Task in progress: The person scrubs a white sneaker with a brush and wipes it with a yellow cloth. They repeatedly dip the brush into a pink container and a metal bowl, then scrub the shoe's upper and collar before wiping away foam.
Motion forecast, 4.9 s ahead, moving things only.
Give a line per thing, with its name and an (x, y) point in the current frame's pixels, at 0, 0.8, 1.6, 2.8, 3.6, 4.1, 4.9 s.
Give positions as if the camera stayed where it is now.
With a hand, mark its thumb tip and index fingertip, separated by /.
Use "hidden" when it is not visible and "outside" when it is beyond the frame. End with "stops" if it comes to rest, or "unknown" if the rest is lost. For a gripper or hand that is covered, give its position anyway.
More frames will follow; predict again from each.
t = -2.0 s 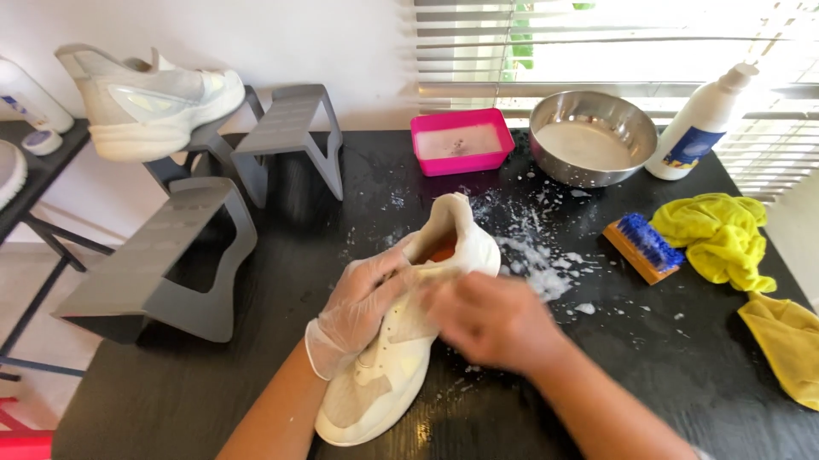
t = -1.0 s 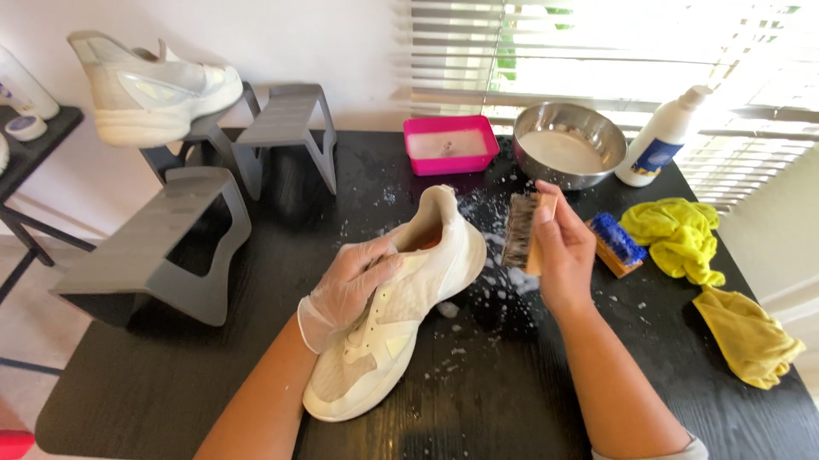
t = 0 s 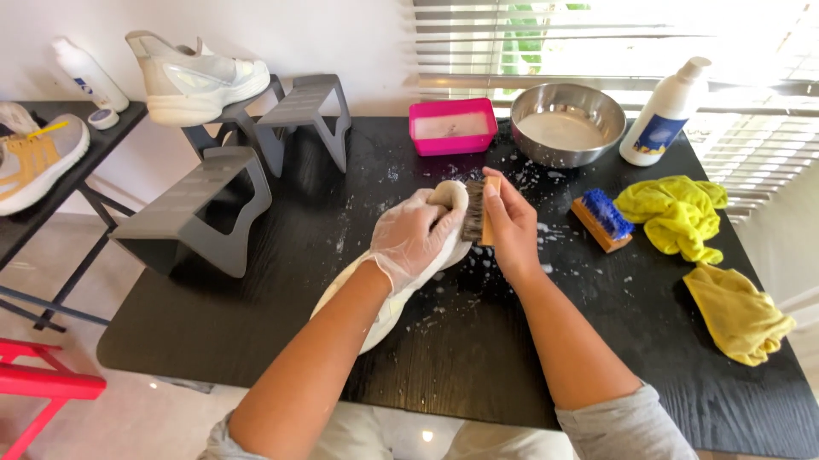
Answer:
white sneaker with orange insole: (381, 296) (384, 276) (376, 262) (376, 263) (368, 262) (361, 261) (354, 280)
left hand: (461, 215)/(444, 233) (441, 241)/(441, 228) (409, 197)/(419, 214) (415, 214)/(407, 227) (382, 195)/(385, 226) (382, 190)/(379, 222) (371, 198)/(367, 226)
right hand: (489, 191)/(486, 171) (471, 201)/(479, 179) (483, 197)/(488, 163) (495, 196)/(493, 164) (407, 186)/(405, 175) (386, 221)/(369, 206) (381, 219)/(393, 225)

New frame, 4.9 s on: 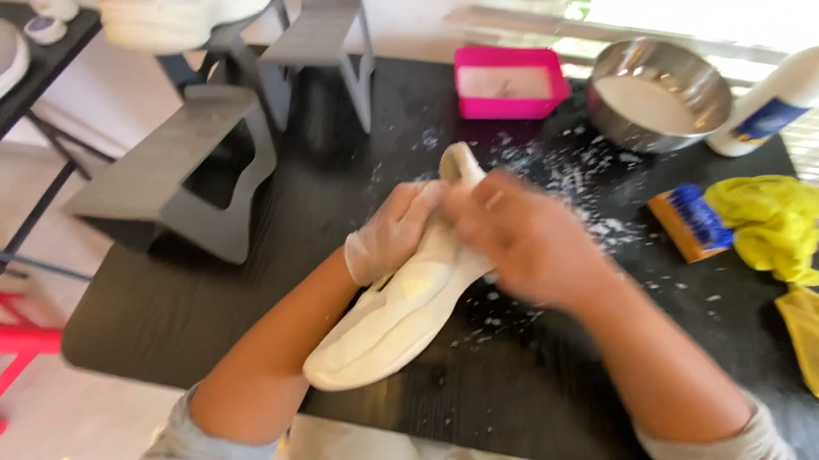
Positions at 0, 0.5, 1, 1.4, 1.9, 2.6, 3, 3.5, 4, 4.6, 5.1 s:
white sneaker with orange insole: (412, 287) (427, 271) (421, 287) (420, 293) (432, 281) (436, 283) (435, 276) (440, 289) (444, 305) (437, 297) (421, 294)
wooden brush with dark bristles: hidden (525, 163) hidden hidden hidden hidden (516, 182) (535, 182) (541, 177) (525, 200) hidden
left hand: (443, 178)/(431, 214) (440, 177)/(450, 213) (452, 180)/(450, 225) (452, 183)/(449, 222) (448, 178)/(460, 218) (447, 181)/(432, 220) (460, 187)/(432, 220) (473, 212)/(458, 238) (484, 236)/(464, 257) (477, 214)/(453, 247) (453, 183)/(449, 229)
right hand: (468, 217)/(471, 220) (508, 175)/(495, 150) (465, 242)/(446, 236) (463, 262)/(426, 222) (495, 192)/(485, 182) (501, 193)/(483, 168) (516, 168)/(501, 152) (534, 160)/(521, 130) (539, 158)/(511, 129) (527, 182)/(503, 147) (469, 236)/(447, 223)

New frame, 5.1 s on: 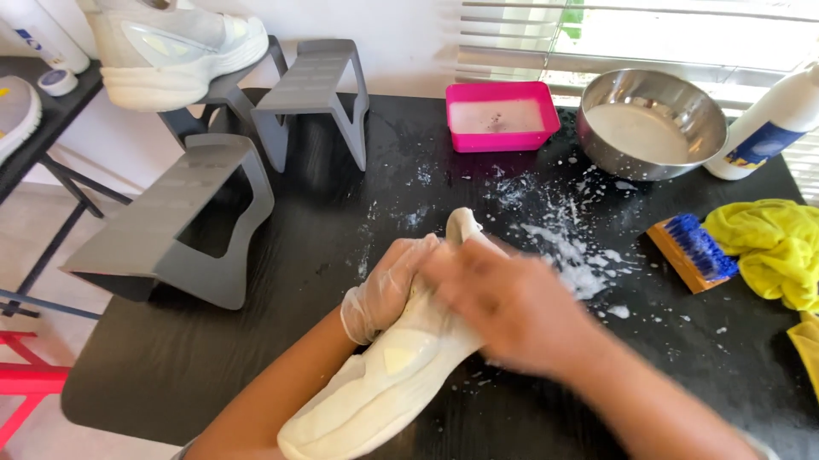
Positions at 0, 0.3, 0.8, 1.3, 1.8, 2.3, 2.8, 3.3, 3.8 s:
white sneaker with orange insole: (403, 348) (395, 354) (395, 346) (406, 338) (403, 336) (407, 340) (415, 309) (396, 349) (410, 344)
wooden brush with dark bristles: hidden hidden hidden hidden (461, 255) (447, 271) (433, 288) (418, 306) hidden
left hand: (430, 234)/(430, 278) (427, 233)/(426, 280) (430, 229)/(422, 276) (428, 233)/(422, 274) (427, 233)/(419, 276) (429, 234)/(415, 275) (427, 235)/(411, 272) (428, 255)/(413, 280) (433, 273)/(437, 293)
right hand: (445, 290)/(425, 274) (429, 331)/(427, 344) (433, 337)/(389, 297) (466, 271)/(442, 234) (461, 260)/(450, 251) (469, 260)/(455, 253) (433, 362)/(411, 339) (425, 329)/(404, 303) (452, 279)/(445, 266)

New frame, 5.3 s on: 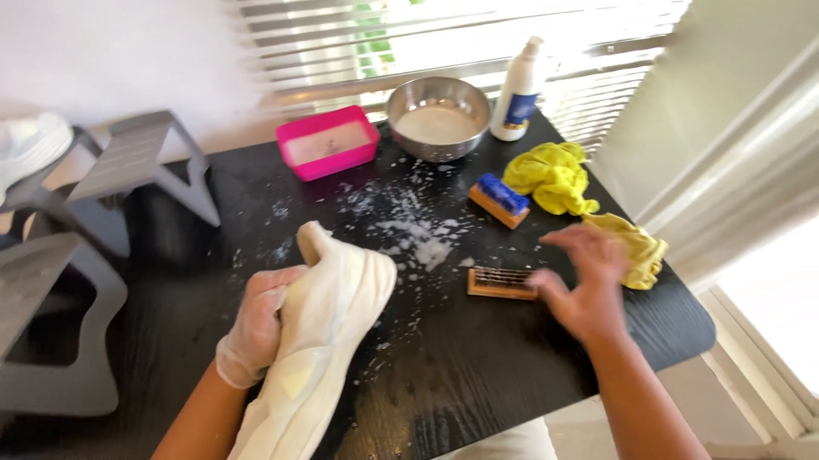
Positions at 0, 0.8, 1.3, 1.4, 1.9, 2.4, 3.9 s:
white sneaker with orange insole: (317, 342) (365, 405) (405, 423) (390, 423) (374, 376) (316, 341) (323, 328)
pale yellow cloth: (635, 248) (579, 222) (572, 227) (568, 232) (572, 240) (575, 246) (602, 236)
left hand: (298, 288)/(327, 274) (352, 331)/(344, 288) (381, 454)/(354, 381) outside/(344, 423) outside/(347, 424) (300, 424)/(263, 363) (352, 373)/(311, 313)
right hand: (530, 284)/(554, 241) (603, 249)/(623, 229) (604, 252)/(612, 235) (596, 258)/(603, 239) (592, 259)/(597, 234) (584, 260)/(589, 235) (627, 236)/(629, 230)

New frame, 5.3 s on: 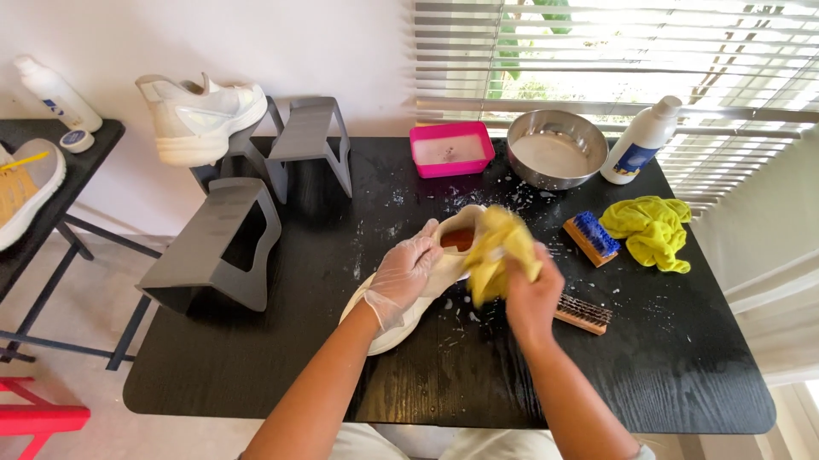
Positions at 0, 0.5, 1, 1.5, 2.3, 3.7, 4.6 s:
white sneaker with orange insole: (422, 281) (436, 240) (419, 279) (412, 292) (405, 244) (406, 247) (437, 257)
pale yellow cloth: (499, 253) (439, 267) (562, 207) (467, 218) (423, 337) (715, 296) (696, 292)
bright yellow-green cloth: (650, 229) (650, 229) (650, 229) (650, 229) (650, 229) (650, 229) (669, 221)
left hand: (440, 249)/(444, 241) (423, 238)/(433, 227) (408, 250)/(414, 270) (411, 260)/(416, 277) (374, 223)/(383, 241) (368, 214)/(377, 238) (403, 232)/(413, 245)
right hand: (509, 257)/(514, 237) (443, 314)/(421, 270) (587, 219)/(574, 198) (472, 249)/(466, 212) (460, 324)/(436, 307) (721, 314)/(733, 291) (704, 195)/(695, 201)

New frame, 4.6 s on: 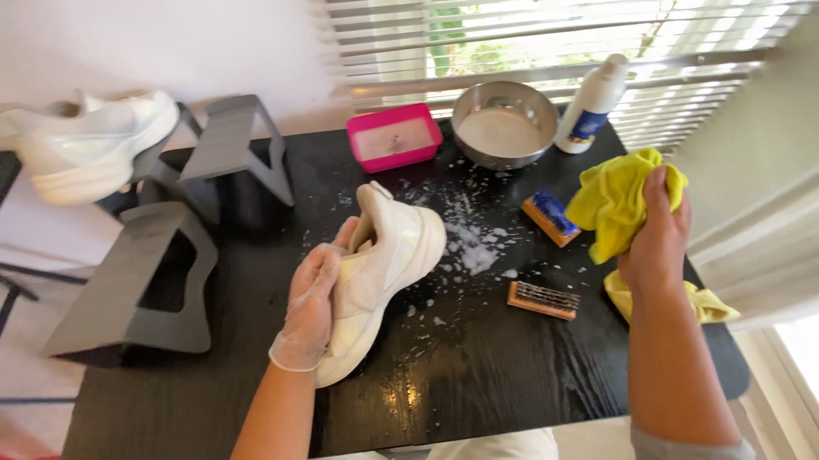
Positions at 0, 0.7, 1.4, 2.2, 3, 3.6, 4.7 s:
white sneaker with orange insole: (377, 275) (346, 309) (313, 261) (358, 272) (364, 274) (356, 267) (383, 285)
bright yellow-green cloth: (621, 198) (364, 216) (357, 386) (657, 183) (613, 202) (605, 198) (605, 198)
left hand: (334, 253)/(349, 265) (320, 253)/(337, 261) (253, 255)/(289, 258) (304, 250)/(323, 253) (316, 251)/(335, 255) (307, 239)/(325, 246) (366, 267)/(371, 239)
right hand: (653, 168)/(645, 172) (351, 250)/(325, 204) (406, 321)/(401, 329) (691, 163)/(699, 148) (605, 217)/(616, 195) (447, 274)/(442, 218) (410, 269)/(378, 273)

